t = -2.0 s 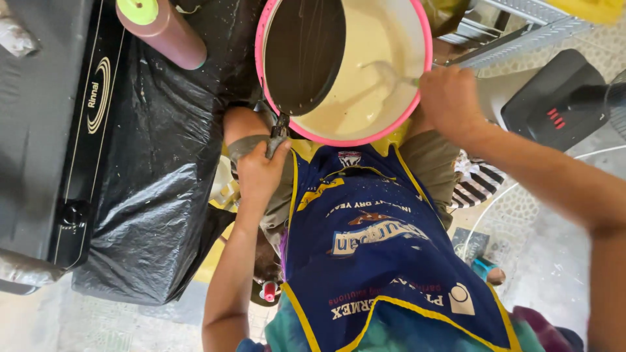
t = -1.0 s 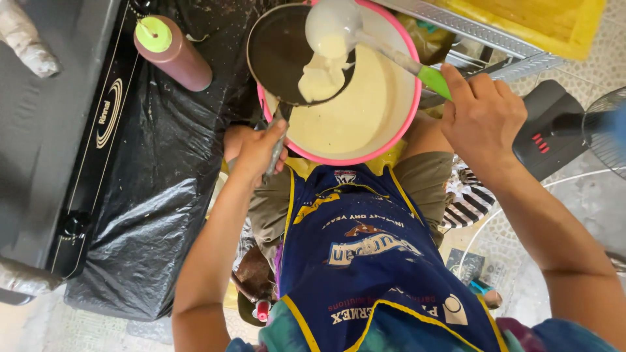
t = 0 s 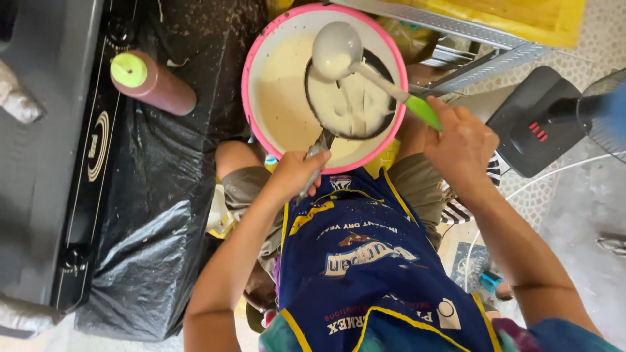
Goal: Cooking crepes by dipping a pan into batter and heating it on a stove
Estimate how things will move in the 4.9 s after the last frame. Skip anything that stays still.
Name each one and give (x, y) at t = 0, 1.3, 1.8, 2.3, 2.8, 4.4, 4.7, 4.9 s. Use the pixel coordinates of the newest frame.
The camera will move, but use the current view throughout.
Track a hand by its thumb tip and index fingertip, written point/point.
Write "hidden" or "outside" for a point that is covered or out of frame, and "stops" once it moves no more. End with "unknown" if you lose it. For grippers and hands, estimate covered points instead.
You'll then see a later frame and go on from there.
black crepe pan with wrapped handle: (348, 98) (310, 91) (323, 104) (324, 95) (311, 83) (18, 64) stops
black crepe pan with wrapped handle: (15, 96) (15, 96) (15, 96) (15, 96) (15, 96) outside outside outside
ladle with green handle: (379, 81) (406, 85) (377, 136) (372, 150) hidden (389, 148) stops
left hand: (328, 153)/(320, 171) (289, 167)/(270, 174) (271, 165)/(259, 165) (271, 168)/(272, 170) (302, 162)/(294, 171) unknown
right hand: (435, 127)/(435, 97) (443, 123)/(452, 102) (405, 154)/(395, 135) (390, 164)/(380, 147) (109, 129)/(118, 108) outside outside outside

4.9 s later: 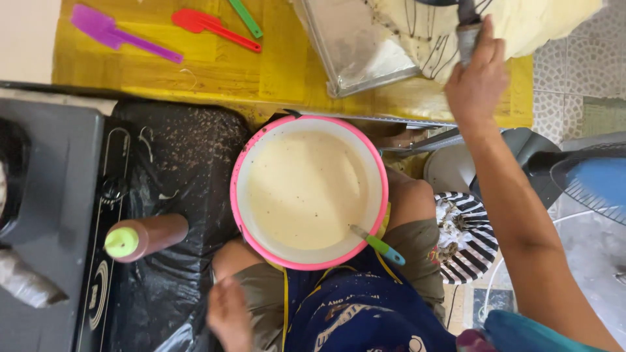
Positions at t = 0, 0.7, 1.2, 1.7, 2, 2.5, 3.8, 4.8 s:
black crepe pan with wrapped handle: (462, 8) outside (244, 253) (296, 238) (246, 235) (61, 345) (303, 213) (274, 205)
ladle with green handle: (376, 243) (376, 243) (376, 243) (376, 243) (376, 243) (376, 243) (376, 243) (384, 203)
chocolate sauce squeeze bottle with green cap: (149, 236) (149, 236) (285, 278) (344, 248) (328, 240) (152, 231) (135, 247) (135, 247)
left hand: (235, 285)/(236, 283) outside (270, 332)/(270, 342) (303, 315)/(301, 325) (271, 325)/(270, 337) outside (307, 310)/(292, 320) (262, 273)/(242, 278)
right hand: (463, 69)/(487, 25) (168, 266)/(174, 216) (274, 303)/(268, 244) (331, 270)/(346, 226) (313, 255)/(322, 207) (151, 259)/(140, 217) (477, 228)/(495, 204) (440, 217)/(430, 191)

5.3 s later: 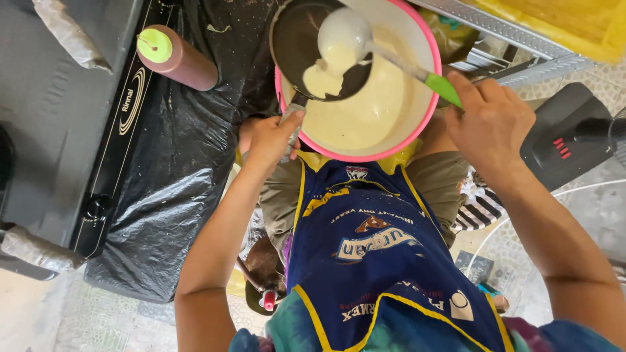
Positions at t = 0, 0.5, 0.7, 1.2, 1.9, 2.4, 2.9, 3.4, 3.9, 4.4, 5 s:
black crepe pan with wrapped handle: (37, 250) (37, 250) (37, 250) (37, 250) (37, 250) (37, 250) (37, 250) (37, 250) (37, 250) outside outside
black crepe pan with wrapped handle: (315, 54) (330, 56) (352, 48) (385, 80) (397, 80) (347, 73) (355, 81) (345, 81) (317, 92) (120, 219) outside
ladle with green handle: (396, 61) (396, 57) (396, 87) (413, 69) (442, 66) (437, 89) (404, 136) (400, 146) hidden hidden (416, 152)
left hand: (303, 112)/(295, 130) (330, 141)/(335, 148) (341, 130)/(345, 143) (349, 141)/(338, 153) (350, 159)/(341, 171) (308, 149)/(287, 154) (300, 142)/(284, 134) (303, 152)/(299, 150) (283, 150)/(280, 149) (141, 208)/(154, 210) (3, 252)/(37, 226)
right hand: (461, 104)/(451, 73) (473, 108)/(456, 77) (458, 126)/(453, 103) (458, 122)/(464, 94) (492, 128)/(502, 97) (473, 129)/(478, 110) (427, 151)/(422, 140) (403, 158)/(409, 145) (110, 237)/(115, 211) outside (438, 126)/(390, 101)

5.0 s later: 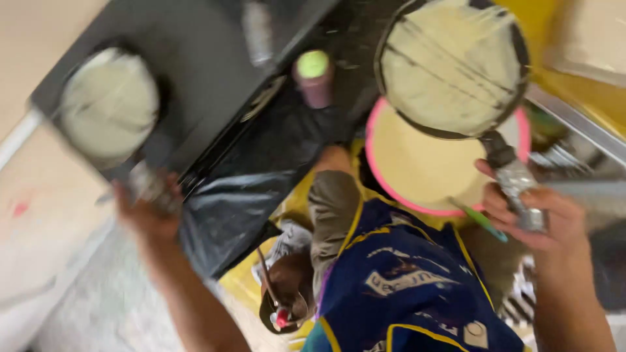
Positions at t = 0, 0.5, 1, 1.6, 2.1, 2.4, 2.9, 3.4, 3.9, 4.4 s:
black crepe pan with wrapped handle: (452, 70) outside outside outside outside outside (226, 111) (296, 143) (431, 162) (407, 150)
black crepe pan with wrapped handle: (110, 108) hidden hidden hidden hidden hidden (169, 198) stops
chocolate sauce squeeze bottle with green cap: (314, 78) (314, 78) (314, 78) (314, 78) (314, 78) (314, 78) (342, 85) (374, 92) (474, 201) (496, 163)
left hand: (121, 185)/(148, 174) (264, 190)/(290, 209) (286, 189)/(306, 207) (324, 198)/(329, 211) (362, 195)/(364, 208) (471, 186)/(469, 172) (341, 209)/(337, 202) (317, 232)/(310, 245) (398, 230)/(389, 238) (380, 224)/(369, 235)
right hand: (527, 202)/(481, 168) outside outside outside outside outside (364, 146)/(367, 141) (361, 89)/(389, 52) (451, 210)/(469, 173) (464, 165)/(501, 133)

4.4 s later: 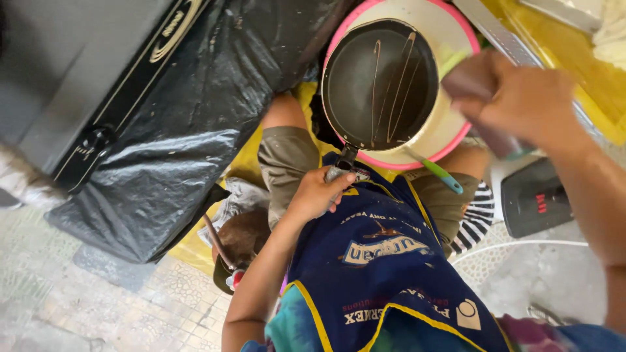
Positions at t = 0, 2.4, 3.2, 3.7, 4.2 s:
black crepe pan with wrapped handle: (379, 88) outside (375, 68) (413, 62) (401, 46)
ladle with green handle: (433, 169) (433, 169) (477, 113) (472, 101) (494, 64)
chocolate sauce squeeze bottle with green cap: (484, 103) outside stops
left hand: (353, 176)/(340, 189) (460, 111)/(442, 98) (335, 141)/(309, 149) (366, 113)/(352, 127) (361, 119)/(359, 135)
right hand: (450, 106)/(488, 68) outside (512, 145)/(509, 137) (519, 150)/(528, 121) (528, 132)/(543, 102)

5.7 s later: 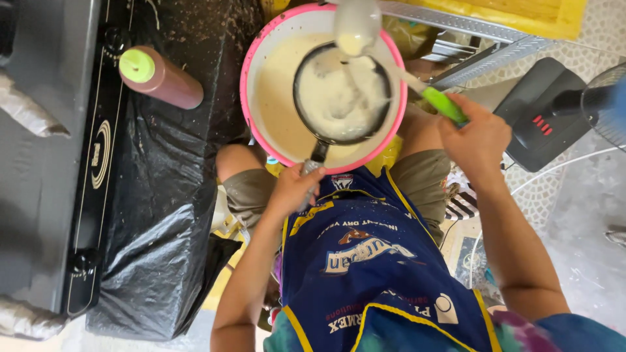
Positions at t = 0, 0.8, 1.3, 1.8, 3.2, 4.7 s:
black crepe pan with wrapped handle: (24, 106) (24, 106) (24, 106) (24, 106) outside outside
black crepe pan with wrapped handle: (341, 96) (340, 86) (327, 82) (334, 93) (107, 99) hidden
ladle with green handle: (401, 72) (395, 60) (401, 102) (374, 141) (378, 151) (378, 151)
left hand: (324, 168)/(318, 177) (322, 164)/(319, 173) (293, 166)/(271, 170) (289, 165)/(274, 157) (131, 124)/(149, 137) (165, 185)/(176, 193)
right hand: (443, 119)/(449, 97) (439, 119)/(442, 91) (436, 133)/(437, 116) (396, 155)/(389, 142) outside (492, 9)/outside

